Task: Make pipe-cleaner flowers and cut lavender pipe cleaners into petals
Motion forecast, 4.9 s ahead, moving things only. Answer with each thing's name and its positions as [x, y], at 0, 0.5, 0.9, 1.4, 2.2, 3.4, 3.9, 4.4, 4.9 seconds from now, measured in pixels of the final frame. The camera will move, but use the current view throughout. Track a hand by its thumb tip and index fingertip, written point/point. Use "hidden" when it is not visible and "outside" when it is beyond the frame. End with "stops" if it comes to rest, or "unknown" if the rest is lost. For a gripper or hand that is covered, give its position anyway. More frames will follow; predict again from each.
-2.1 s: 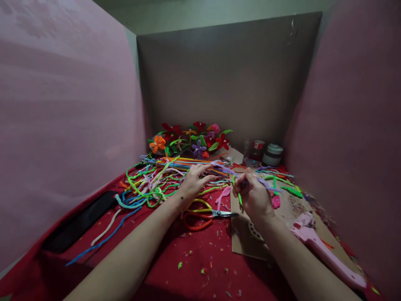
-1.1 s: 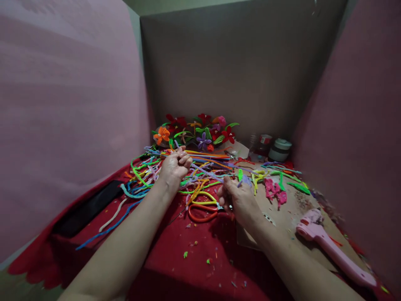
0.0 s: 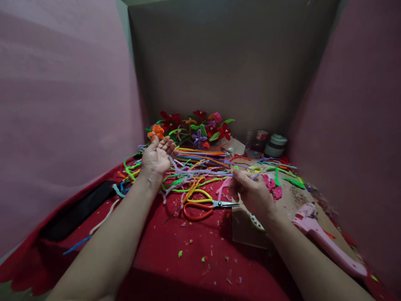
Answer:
lavender pipe cleaner: [210, 173] [225, 183] [224, 178] [255, 210] [248, 208] [246, 210] [245, 212] stops
scissors with red and yellow handles: [207, 204] [207, 204] [207, 204] [209, 205] [207, 181] [215, 184] [216, 186] [217, 187] [218, 192]
left hand: [161, 135]/[169, 138] [226, 190]/[226, 195] [228, 182]/[227, 189] [206, 203]/[205, 201] [208, 191]/[209, 189] [205, 193]/[206, 188] [205, 197]/[208, 189] [206, 198]/[210, 190] [207, 199]/[209, 195]
right hand: [235, 172]/[233, 189] [234, 175]/[235, 187] [230, 174]/[231, 177] [235, 175]/[233, 175] [237, 171]/[235, 169] [236, 173]/[236, 175] [235, 175]/[233, 176] [234, 175]/[234, 177] [244, 168]/[244, 169]

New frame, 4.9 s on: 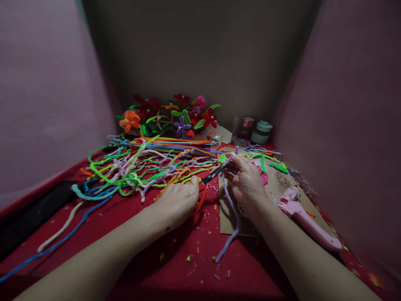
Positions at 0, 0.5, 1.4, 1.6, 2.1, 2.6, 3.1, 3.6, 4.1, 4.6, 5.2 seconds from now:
lavender pipe cleaner: [232, 205] [233, 206] [227, 209] [228, 209] [227, 210] [230, 210] [230, 211] [228, 211] [221, 210] [221, 211] [207, 209]
right hand: [231, 156]/[231, 157] [230, 158]/[232, 162] [230, 159]/[230, 162] stops

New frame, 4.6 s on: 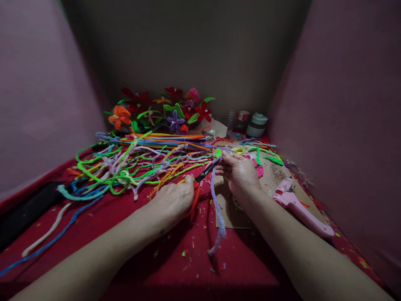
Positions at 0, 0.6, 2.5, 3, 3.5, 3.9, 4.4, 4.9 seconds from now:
lavender pipe cleaner: [216, 205] [202, 204] [175, 206] [168, 206] [171, 210] [175, 212] [171, 206] [191, 198]
scissors with red and yellow handles: [197, 182] [198, 181] [190, 164] [188, 165] [191, 167] [192, 166] [189, 162] [189, 171]
left hand: [188, 193]/[190, 187] [187, 195]/[191, 188] [202, 179]/[200, 174] [200, 181]/[199, 177] [203, 182]/[200, 179] [203, 184]/[199, 182] [202, 179]/[198, 176] [185, 178]/[183, 178]
right hand: [223, 153]/[226, 158] [223, 154]/[224, 159] [209, 163]/[212, 165] [208, 164]/[212, 164] [211, 162]/[215, 163] stops

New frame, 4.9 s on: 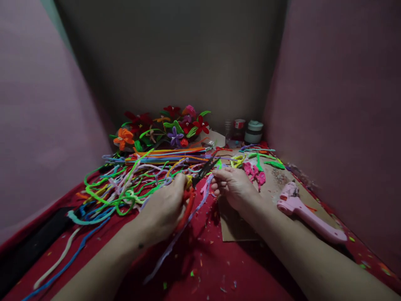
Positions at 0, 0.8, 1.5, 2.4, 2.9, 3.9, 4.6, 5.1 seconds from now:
lavender pipe cleaner: [195, 212] [196, 207] [196, 211] [193, 220] [190, 222] [182, 231] [188, 233] [193, 218]
scissors with red and yellow handles: [191, 186] [194, 192] [194, 191] [196, 196] [195, 195] [184, 179] [183, 177] [190, 184]
left hand: [188, 193]/[186, 193] [183, 202]/[184, 203] [182, 201]/[184, 200] [188, 205]/[190, 205] [184, 203]/[189, 203] [201, 189]/[202, 191] [202, 192]/[193, 190] [192, 199]/[191, 196]
right hand: [213, 173]/[216, 176] [223, 165]/[228, 169] [223, 166]/[227, 169] [220, 165]/[223, 170] [218, 168]/[221, 172] [203, 179]/[212, 180] [201, 182]/[207, 182] [212, 170]/[216, 172]

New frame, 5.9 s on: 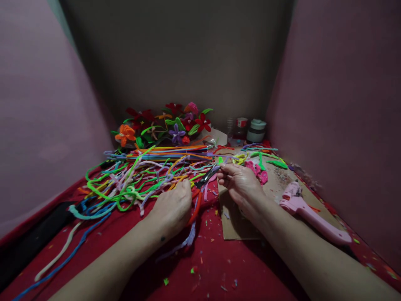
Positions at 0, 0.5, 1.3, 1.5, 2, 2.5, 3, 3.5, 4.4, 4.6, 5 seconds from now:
lavender pipe cleaner: [194, 223] [193, 225] [194, 228] [193, 228] [191, 227] [190, 224] [195, 225] [193, 227] [209, 170] [208, 168] [213, 169]
scissors with red and yellow handles: [198, 188] [198, 188] [199, 190] [199, 190] [198, 189] [195, 184] [189, 177] [193, 177] [188, 177] stops
left hand: [188, 198]/[188, 196] [186, 198]/[188, 195] [190, 198]/[190, 200] [190, 197]/[190, 200] [188, 197]/[189, 199] [187, 194]/[188, 194] [207, 191]/[200, 193] [210, 197]/[198, 195] [203, 196]/[195, 196] stops
right hand: [220, 165]/[225, 167] [221, 168]/[224, 169] [218, 170]/[223, 169] [217, 169]/[221, 170] [216, 169]/[218, 170] [218, 170]/[220, 171] [209, 178]/[212, 179] [203, 182]/[209, 184] [201, 181]/[203, 183] [212, 170]/[214, 171] [200, 180]/[206, 186]

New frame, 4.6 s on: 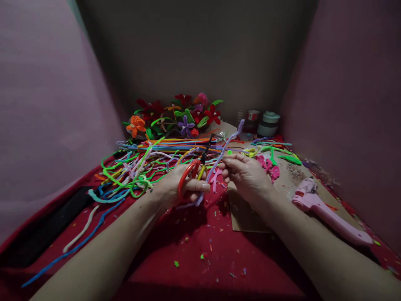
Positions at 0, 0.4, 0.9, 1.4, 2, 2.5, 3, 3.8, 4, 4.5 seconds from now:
lavender pipe cleaner: [219, 160] [224, 161] [225, 152] [234, 154] [234, 155] [255, 146] [257, 146] [253, 148] stops
scissors with red and yellow handles: [199, 166] [199, 167] [195, 165] [193, 166] [195, 166] [199, 168] [206, 178] stops
left hand: [213, 188]/[201, 185] [211, 188]/[203, 187] [208, 183]/[205, 183] [206, 178]/[205, 183] [207, 180]/[205, 181] [202, 181]/[201, 176] [199, 188]/[197, 187] stops
right hand: [223, 162]/[224, 163] [211, 171]/[216, 177] [214, 170]/[217, 172] [218, 163]/[218, 168] [219, 163]/[220, 168] [229, 154]/[229, 161] [234, 151]/[233, 156] [231, 153]/[233, 158] stops

